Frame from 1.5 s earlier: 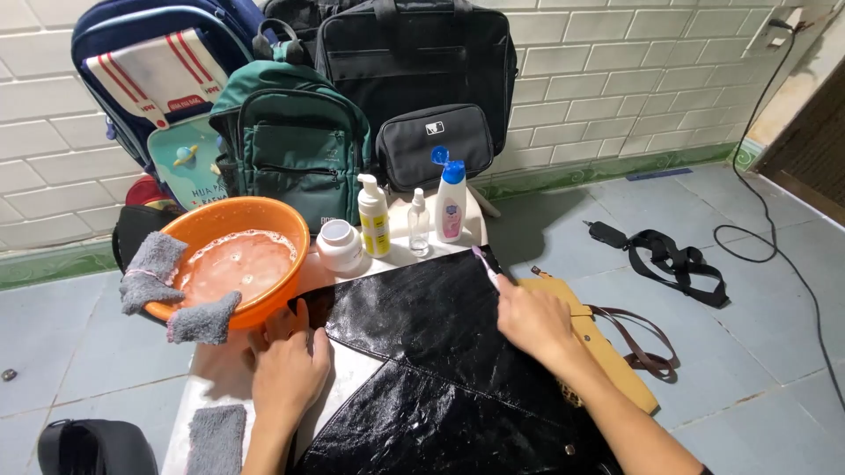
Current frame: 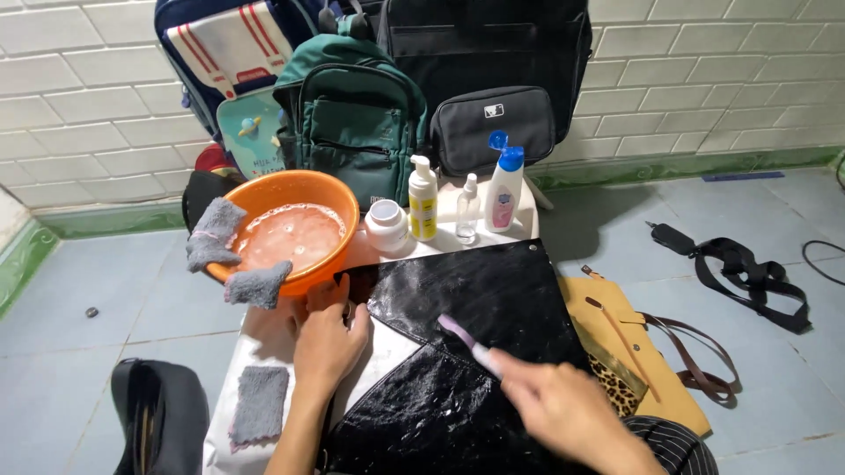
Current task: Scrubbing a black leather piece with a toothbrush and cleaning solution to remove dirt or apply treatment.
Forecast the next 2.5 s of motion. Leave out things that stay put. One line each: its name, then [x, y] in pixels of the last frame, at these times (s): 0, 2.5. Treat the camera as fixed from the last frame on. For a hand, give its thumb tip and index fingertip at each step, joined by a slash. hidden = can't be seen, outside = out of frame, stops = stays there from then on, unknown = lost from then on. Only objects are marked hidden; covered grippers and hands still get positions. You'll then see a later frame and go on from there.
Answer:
purple and white toothbrush: [483, 356] [561, 463]
glossy black leather bag with strap: [449, 351] [438, 387]
left hand: [362, 307]/[348, 324] outside
right hand: [512, 386]/[482, 356] outside/[583, 458]

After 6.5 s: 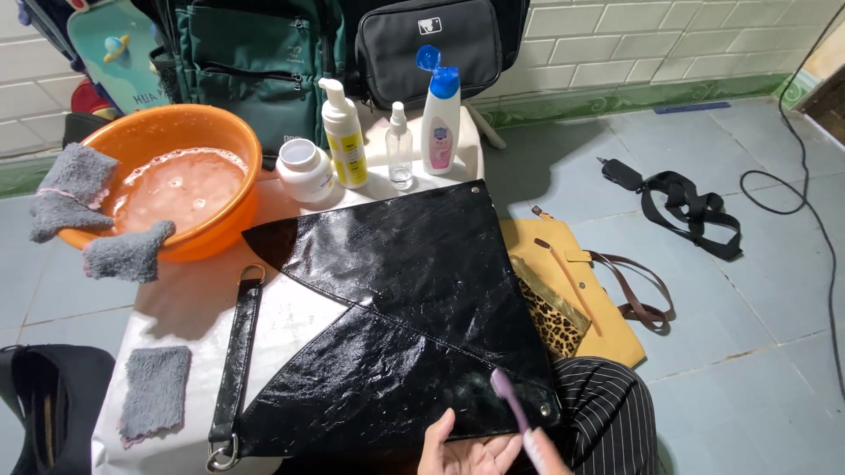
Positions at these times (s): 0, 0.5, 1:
purple and white toothbrush: hidden [531, 404] [533, 361]

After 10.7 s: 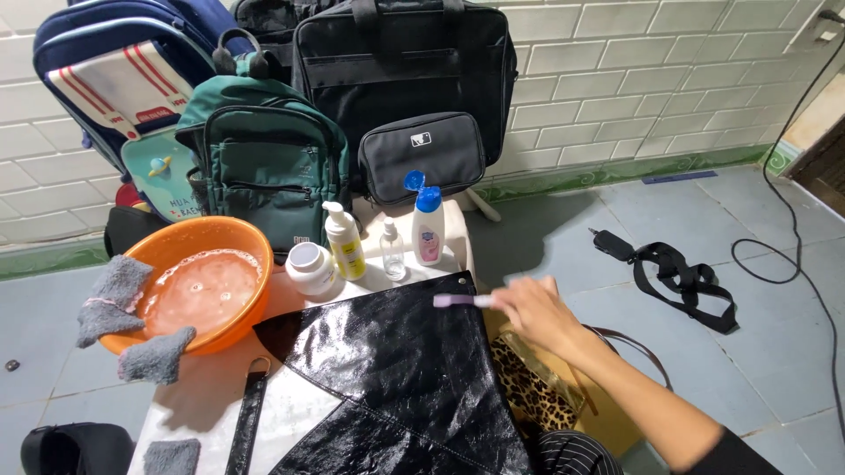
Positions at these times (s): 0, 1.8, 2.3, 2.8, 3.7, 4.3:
purple and white toothbrush: [483, 301] [456, 300] [467, 314] [457, 439] outside outside
right hand: [500, 304]/[497, 311] [476, 303]/[478, 307] [482, 319]/[498, 320] outside/[466, 432] outside outside

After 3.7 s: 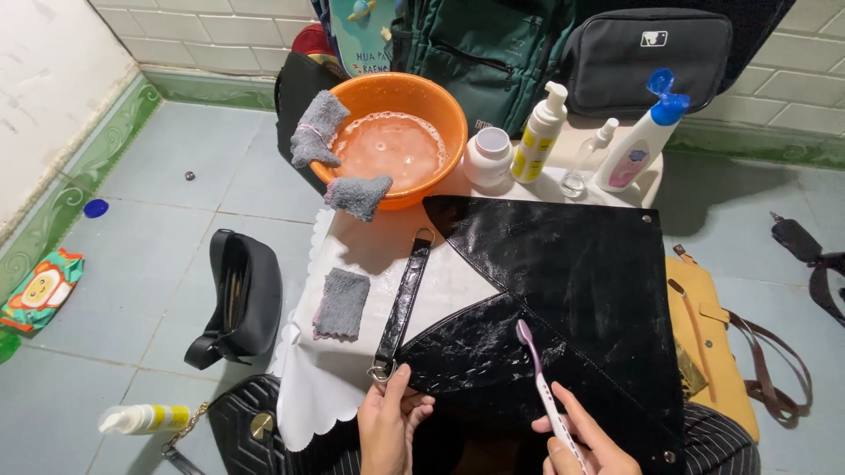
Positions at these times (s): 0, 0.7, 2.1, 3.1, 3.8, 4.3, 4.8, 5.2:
purple and white toothbrush: [545, 392] [540, 398] [547, 388] [537, 389] [553, 407] [560, 395] [562, 380] [505, 367]
left hand: [401, 371]/[405, 381] [400, 372]/[406, 377] [411, 386]/[415, 388] [402, 386]/[376, 371] [399, 387]/[378, 370] [401, 383]/[382, 371] [409, 387]/[388, 372] [411, 385]/[390, 371]
right hand: [556, 446]/[561, 392] [580, 438]/[547, 403] [559, 432]/[567, 399] [546, 434]/[553, 399] [572, 446]/[574, 432] [582, 433]/[582, 420] [583, 429]/[585, 386] [534, 412]/[524, 378]

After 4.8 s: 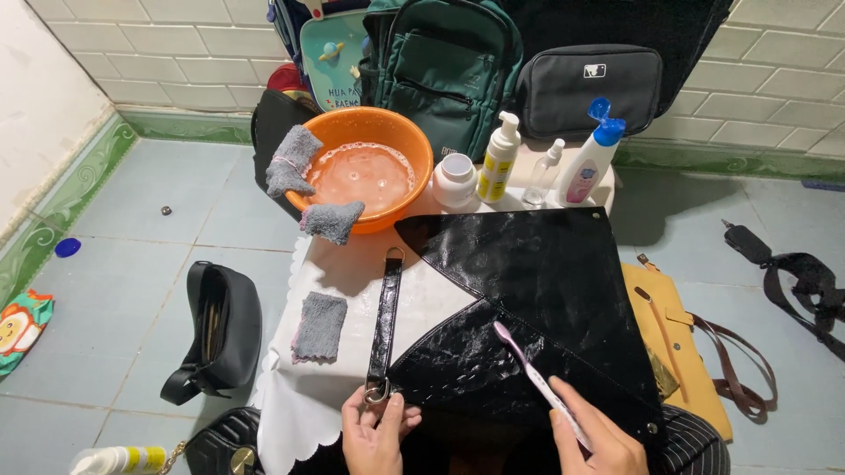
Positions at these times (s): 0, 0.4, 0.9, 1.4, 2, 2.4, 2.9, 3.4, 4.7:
purple and white toothbrush: [537, 380] [484, 371] [505, 360] [490, 400] [501, 370] [505, 377] [532, 396] [516, 421] [518, 417]
left hand: [395, 401]/[374, 389] [397, 399]/[376, 388] [398, 406]/[353, 388] [402, 413]/[404, 361] [399, 411]/[402, 373] [402, 408]/[402, 372] [401, 405]/[403, 372] [399, 408]/[403, 372] [420, 412]/[414, 379]
right hand: [559, 425]/[558, 384] [513, 412]/[501, 380] [528, 408]/[520, 372] [522, 448]/[508, 407] [529, 415]/[517, 379] [531, 424]/[522, 383] [552, 442]/[560, 429] [542, 450]/[544, 447] [542, 456]/[534, 438]

